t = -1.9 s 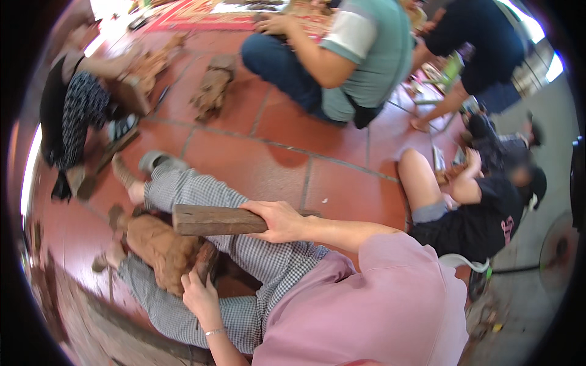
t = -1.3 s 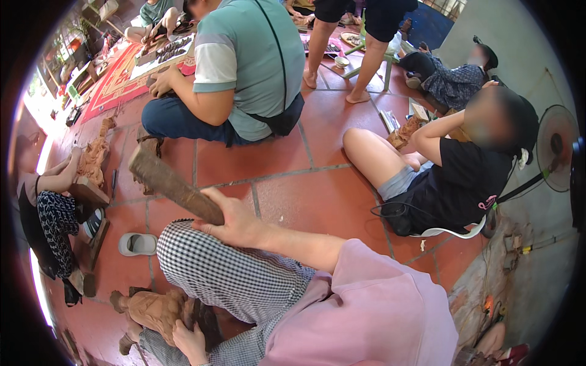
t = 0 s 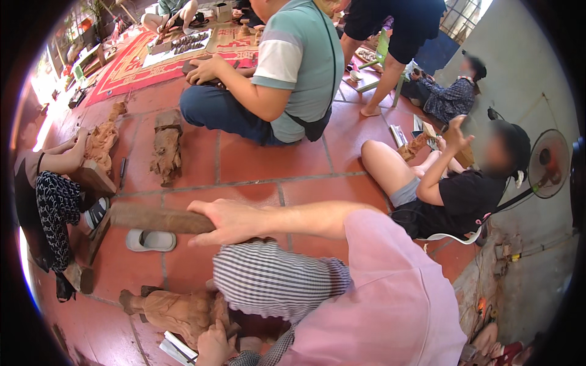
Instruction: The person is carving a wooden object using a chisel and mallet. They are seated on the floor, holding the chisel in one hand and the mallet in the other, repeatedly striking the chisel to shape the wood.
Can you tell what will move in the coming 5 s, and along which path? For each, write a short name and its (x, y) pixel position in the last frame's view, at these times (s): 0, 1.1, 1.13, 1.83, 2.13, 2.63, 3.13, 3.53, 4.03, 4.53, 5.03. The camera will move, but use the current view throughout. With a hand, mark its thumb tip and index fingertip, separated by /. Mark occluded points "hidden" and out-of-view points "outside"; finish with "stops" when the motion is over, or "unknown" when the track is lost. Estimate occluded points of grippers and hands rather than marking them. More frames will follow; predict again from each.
wooden mallet: (167, 220) (224, 257) (225, 259) (225, 297) (223, 298) (231, 290) (234, 281) (238, 256) (240, 249) (238, 238) (211, 281)
chisel with dark wooden handle: hidden (243, 333) (243, 333) (236, 339) (236, 338) (236, 332) (230, 322) (225, 315) (223, 303) (229, 309) hidden
left hand: (235, 337)/(219, 328) (267, 348)/(262, 347) (266, 348)/(261, 347) (233, 335)/(241, 341) (240, 338)/(247, 342) (241, 332)/(248, 336) (221, 313)/(236, 323) (215, 301)/(230, 316) (212, 289)/(232, 301) (227, 302)/(239, 310) (210, 315)/(221, 307)
right hand: (194, 246)/(193, 218) (208, 261)/(190, 249) (208, 262)/(190, 250) (199, 271)/(188, 275) (205, 273)/(188, 283) (212, 268)/(193, 272) (202, 258)/(198, 256) (210, 250)/(205, 247) (217, 251)/(207, 248) (219, 249)/(210, 244) (214, 268)/(201, 260)

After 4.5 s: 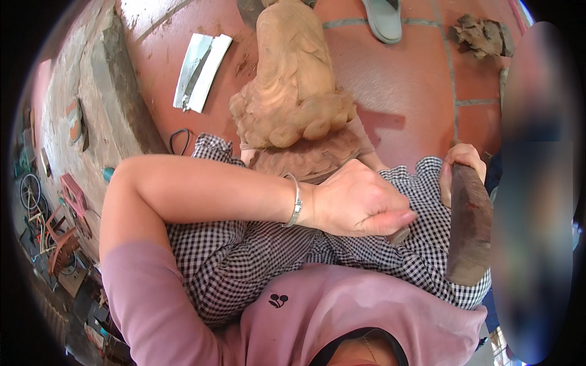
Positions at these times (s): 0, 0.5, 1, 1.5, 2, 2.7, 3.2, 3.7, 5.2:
wooden mallet: (470, 218) (412, 165) (406, 153) (405, 158) (371, 179) (473, 194) (447, 217) (461, 216) (431, 138)
chisel with dark wooden handle: (377, 209) hidden hidden hidden hidden (361, 209) (362, 192) (354, 226) (381, 174)
left hand: (401, 222)/(376, 221) (330, 141)/(332, 142) (321, 146)/(324, 136) (319, 147)/(321, 139) (337, 176)/(327, 175) (375, 255)/(385, 223) (378, 228)/(379, 198) (359, 283)/(370, 248) (423, 198)/(425, 174)
right hand: (441, 161)/(454, 158) (425, 162)/(440, 146) (415, 159)/(428, 144) (411, 165)/(426, 145) (410, 168)/(422, 142) (427, 163)/(441, 150) (438, 153)/(452, 147) (433, 155)/(445, 148) (367, 153)/(368, 133)

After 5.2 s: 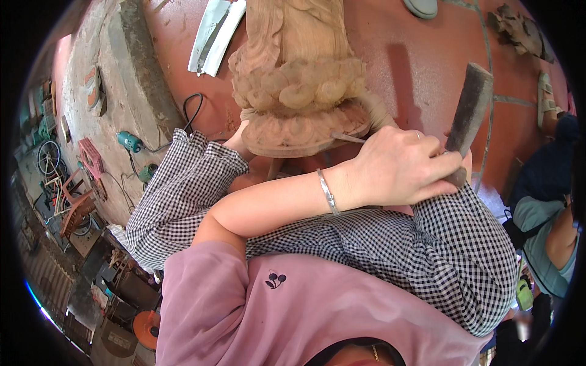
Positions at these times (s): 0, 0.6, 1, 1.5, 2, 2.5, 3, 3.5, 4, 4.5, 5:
wooden mallet: (465, 124) (537, 140) (510, 103) (461, 185) (454, 197) (448, 200) (445, 202) (442, 204) (472, 216) (455, 203) (461, 203)
chisel with dark wooden handle: (403, 156) (394, 112) (395, 109) (392, 106) (396, 114) (401, 118) (398, 126) (396, 142) (403, 142) (398, 134) (398, 136)
left hand: (447, 194)/(455, 164) (443, 116)/(432, 98) (440, 111)/(430, 94) (438, 107)/(427, 88) (444, 122)/(438, 104) (447, 133)/(443, 115) (448, 147)/(445, 125) (436, 171)/(436, 148) (451, 168)/(450, 143) (454, 163)/(449, 135) (444, 170)/(442, 142)
right hand: (389, 129)/(393, 107) (521, 169)/(528, 140) (483, 130)/(491, 110) (440, 194)/(450, 176) (433, 204)/(444, 189) (430, 206)/(444, 191) (423, 213)/(438, 198) (417, 219)/(436, 201) (446, 218)/(460, 200) (426, 217)/(446, 202) (424, 219)/(450, 198)

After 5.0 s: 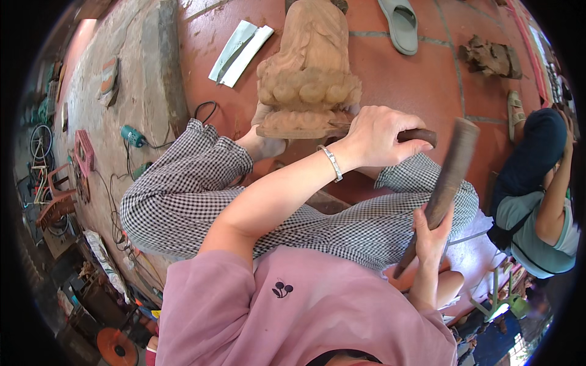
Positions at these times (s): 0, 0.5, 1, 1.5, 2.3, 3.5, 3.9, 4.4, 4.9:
wooden mallet: (443, 194) (443, 192) (483, 183) (471, 185) (478, 193) (396, 133) (383, 131) (393, 121) (384, 120)
chisel with dark wooden handle: (385, 131) (385, 139) (387, 135) (383, 143) (382, 144) hidden hidden (335, 124) (305, 115)
left hand: (423, 152)/(419, 134) (420, 162)/(420, 142) (422, 155)/(420, 135) (414, 166)/(415, 145) (422, 151)/(397, 153) (335, 108)/(330, 107) (336, 117)/(333, 113) (343, 140)/(335, 110) (293, 125)/(298, 106)
right hand: (411, 211)/(432, 193) (412, 215)/(439, 191) (444, 156)/(462, 144) (431, 151)/(452, 135) (433, 157)/(460, 143) (394, 146)/(415, 125) (383, 144)/(402, 122) (386, 136)/(407, 118) (379, 136)/(399, 115)

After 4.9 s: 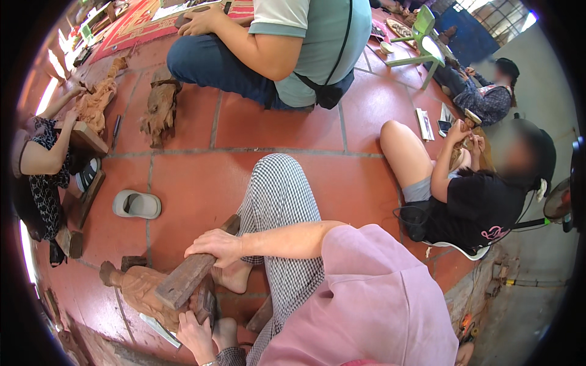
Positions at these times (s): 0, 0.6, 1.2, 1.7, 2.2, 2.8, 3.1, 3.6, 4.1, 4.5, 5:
wooden mallet: (195, 267) (183, 244) (187, 254) (176, 252) (175, 253) (178, 252) (187, 239) (247, 239) (242, 227) (230, 222) (229, 218)
chisel with dark wooden handle: (199, 311) (199, 312) (198, 315) (198, 314) (194, 313) (199, 313) (208, 301) (223, 292) (220, 286) (209, 282) (205, 280)
left hand: (205, 319)/(191, 316) (205, 314)/(190, 316) (202, 313)/(190, 314) (204, 316)/(192, 311) (200, 315)/(186, 311) (205, 315)/(190, 312) (219, 305)/(204, 296) (243, 287)/(225, 285) (235, 281)/(219, 277) (220, 274)/(209, 272) (212, 269)/(206, 270)
right hand: (209, 268)/(189, 256) (204, 252)/(189, 239) (202, 262)/(188, 246) (199, 257)/(191, 244) (199, 257)/(192, 245) (198, 258)/(191, 242) (204, 249)/(198, 235) (217, 247)/(207, 237) (218, 244)/(208, 235) (214, 246)/(208, 233) (217, 246)/(207, 229)

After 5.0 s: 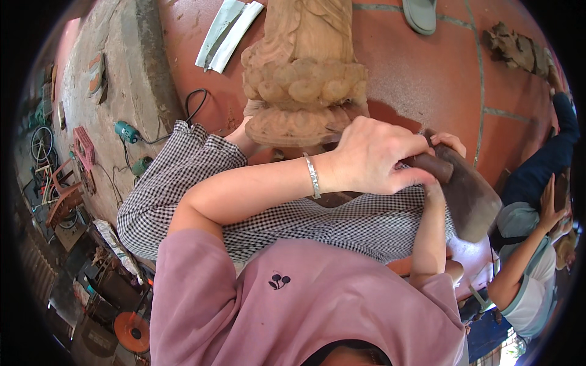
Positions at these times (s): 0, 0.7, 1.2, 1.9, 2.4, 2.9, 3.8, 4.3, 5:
wooden mallet: (465, 190) (470, 193) (479, 194) (461, 174) (461, 165) (469, 186) (491, 177) (485, 165) (470, 189)
chisel with dark wooden handle: (394, 153) (392, 154) (392, 151) (386, 149) (383, 146) (381, 170) (382, 142) (381, 138) (397, 176)
left hand: (426, 184)/(412, 157) (420, 183)/(407, 158) (424, 185)/(409, 156) (417, 185)/(401, 157) (413, 184)/(396, 156) (404, 209)/(391, 176) (417, 176)/(389, 149) (411, 173)/(392, 144) (409, 223)/(415, 192)
right hand: (422, 150)/(443, 139) (426, 149)/(439, 141) (428, 167)/(445, 143) (429, 152)/(440, 144) (426, 150)/(439, 144) (429, 150)/(444, 144) (444, 149)/(455, 143) (440, 151)/(451, 144) (429, 156)/(445, 151)

